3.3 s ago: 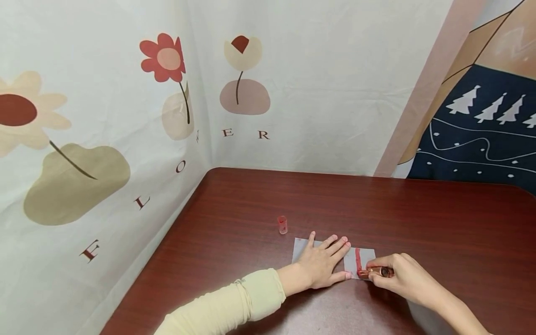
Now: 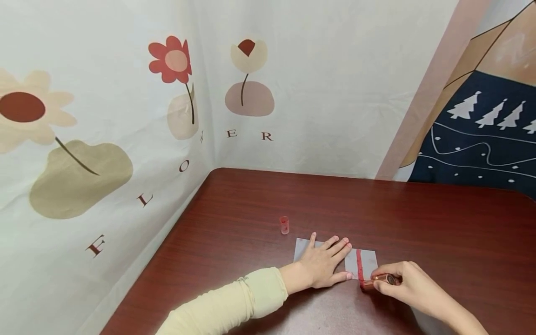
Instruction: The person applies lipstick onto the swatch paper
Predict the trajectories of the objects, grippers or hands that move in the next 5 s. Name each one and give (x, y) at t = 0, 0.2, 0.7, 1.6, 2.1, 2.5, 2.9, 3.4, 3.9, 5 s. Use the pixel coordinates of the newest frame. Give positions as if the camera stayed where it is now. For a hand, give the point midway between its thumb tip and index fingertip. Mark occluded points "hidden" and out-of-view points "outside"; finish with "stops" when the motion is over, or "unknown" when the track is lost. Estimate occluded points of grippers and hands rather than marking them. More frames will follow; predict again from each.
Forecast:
rose-gold tube of red lipstick: (379, 280) (383, 281) (382, 273) (356, 256) (355, 252) (355, 255) (355, 256) (350, 259) (348, 266) (345, 272)
right hand: (366, 283) (371, 282) (372, 272) (349, 259) (347, 257) (347, 259) (348, 260) (344, 262) (345, 267) (343, 273)

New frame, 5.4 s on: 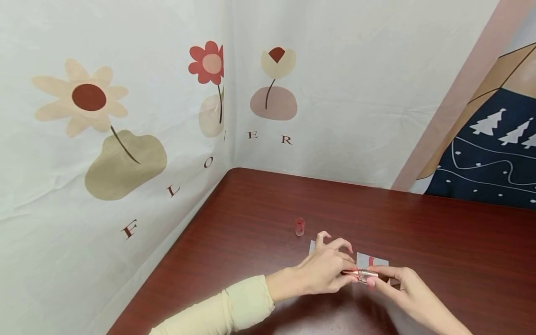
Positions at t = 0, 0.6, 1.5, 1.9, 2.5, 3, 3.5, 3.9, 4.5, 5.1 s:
rose-gold tube of red lipstick: (362, 274) (364, 269) (369, 263) (370, 263) (374, 262) (374, 251) (370, 248) (368, 237) (360, 234) (360, 242)
translucent red lipstick cap: (300, 227) (300, 227) (300, 227) (300, 227) (300, 227) (300, 227) (301, 226) (309, 222) (336, 232) (350, 241)
left hand: (351, 279) (349, 262) (339, 254) (332, 251) (295, 221) (286, 222) (297, 230) (304, 229) (329, 236) (339, 244)
right hand: (359, 279) (363, 271) (367, 267) (369, 268) (371, 266) (372, 253) (366, 249) (364, 238) (357, 237) (352, 244)

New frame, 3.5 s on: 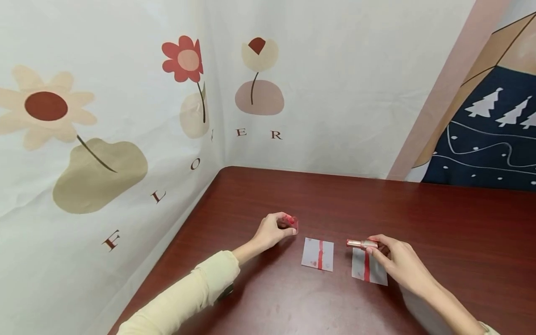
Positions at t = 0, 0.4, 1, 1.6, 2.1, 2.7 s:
rose-gold tube of red lipstick: (363, 244) (360, 233) (351, 231) (351, 239) (349, 225) (346, 209)
translucent red lipstick cap: (292, 224) (299, 220) (327, 230) (341, 239) (341, 222) (347, 202)
left hand: (288, 228) (295, 227) (320, 234) (330, 243) (337, 226) (339, 211)
right hand: (359, 245) (356, 234) (348, 234) (343, 242) (352, 228) (391, 239)

